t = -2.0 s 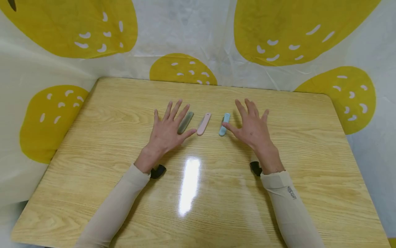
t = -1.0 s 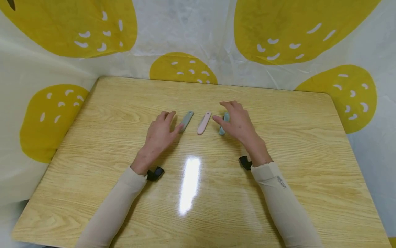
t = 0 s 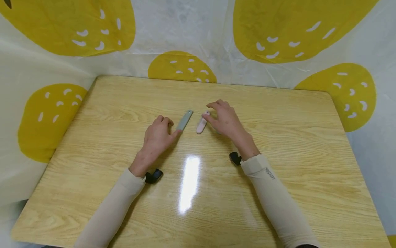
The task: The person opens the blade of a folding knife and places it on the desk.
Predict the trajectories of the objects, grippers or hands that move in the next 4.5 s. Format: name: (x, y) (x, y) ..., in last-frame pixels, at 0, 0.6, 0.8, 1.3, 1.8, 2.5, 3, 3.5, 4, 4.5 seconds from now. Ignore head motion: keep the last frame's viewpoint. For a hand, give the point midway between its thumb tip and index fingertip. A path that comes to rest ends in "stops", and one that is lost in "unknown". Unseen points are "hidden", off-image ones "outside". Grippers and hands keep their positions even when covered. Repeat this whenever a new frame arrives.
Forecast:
gray-green folding knife: (185, 120) (185, 120) (185, 120) (185, 120) (185, 120) (184, 120) (184, 118) (185, 114) (185, 113) (189, 111)
left hand: (180, 129) (179, 132) (178, 131) (180, 131) (180, 130) (181, 129) (180, 126) (180, 121) (180, 117) (182, 113)
right hand: (208, 111) (202, 111) (201, 111) (197, 111) (194, 112) (194, 114) (196, 111) (200, 106) (201, 106) (204, 105)

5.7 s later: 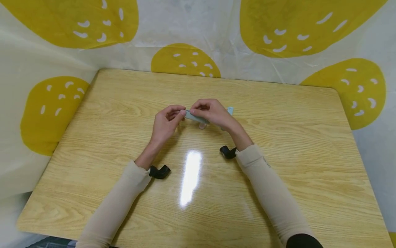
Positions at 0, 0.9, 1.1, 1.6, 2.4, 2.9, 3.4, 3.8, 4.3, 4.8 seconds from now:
gray-green folding knife: (196, 118) (196, 118) (196, 118) (196, 120) (196, 119) (195, 119) (192, 118) (190, 116) (188, 114) (185, 110)
left hand: (188, 110) (187, 112) (186, 113) (186, 113) (191, 117) (191, 118) (187, 118) (184, 117) (181, 115) (178, 114)
right hand: (194, 112) (204, 102) (207, 101) (204, 100) (205, 100) (208, 98) (210, 97) stops

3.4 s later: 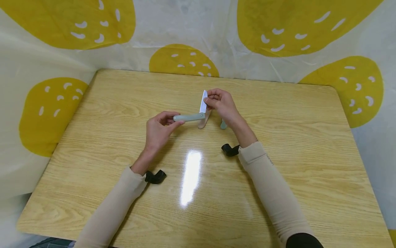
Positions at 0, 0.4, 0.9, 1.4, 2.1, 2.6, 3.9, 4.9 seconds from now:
gray-green folding knife: (189, 118) (184, 117) (181, 115) (179, 111) (177, 112) (179, 116) (180, 117) (186, 112)
left hand: (185, 118) (182, 117) (179, 115) (176, 114) (178, 117) (180, 122) (178, 127) (183, 123)
right hand: (208, 97) (209, 97) (210, 96) (211, 96) (209, 93) (204, 93) (196, 103) (204, 96)

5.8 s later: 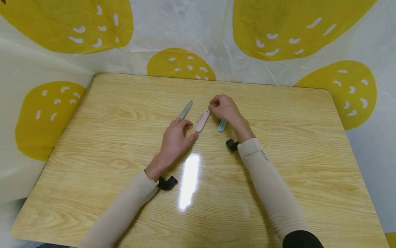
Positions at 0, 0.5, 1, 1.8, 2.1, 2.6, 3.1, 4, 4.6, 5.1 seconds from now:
pink folding knife: (203, 121) (203, 121) (203, 121) (202, 119) (201, 114) (199, 112) (198, 114) (200, 120) (202, 124) (201, 125)
left hand: (198, 130) (203, 133) (201, 132) (200, 128) (198, 123) (194, 117) (192, 114) (194, 114) (198, 116) (196, 116)
right hand: (214, 104) (214, 107) (213, 109) (214, 110) (213, 104) (215, 105) (214, 110) (207, 115) (202, 116) (205, 115)

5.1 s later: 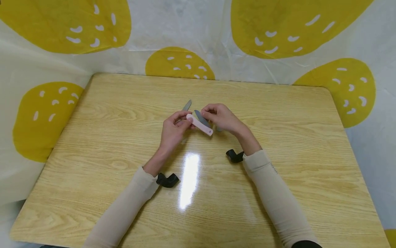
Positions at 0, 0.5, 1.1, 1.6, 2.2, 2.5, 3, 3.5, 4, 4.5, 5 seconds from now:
left hand: (196, 116) (195, 116) (196, 117) (192, 117) (195, 117) (199, 120) (199, 121) (199, 122) (198, 123) stops
right hand: (205, 115) (208, 112) (208, 113) (215, 107) (215, 106) (216, 105) (220, 102) (222, 101) stops

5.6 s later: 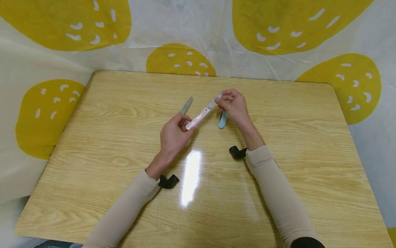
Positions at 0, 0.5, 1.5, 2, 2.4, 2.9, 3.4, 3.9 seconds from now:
pink folding knife: (200, 118) (198, 121) (196, 123) (194, 125) (194, 125) (203, 116) stops
left hand: (197, 125) (198, 129) (196, 132) (195, 134) (196, 135) (199, 130) (210, 127) (217, 126)
right hand: (222, 96) (218, 95) (210, 103) (208, 105) (208, 105) (217, 101) (228, 102) (229, 104)

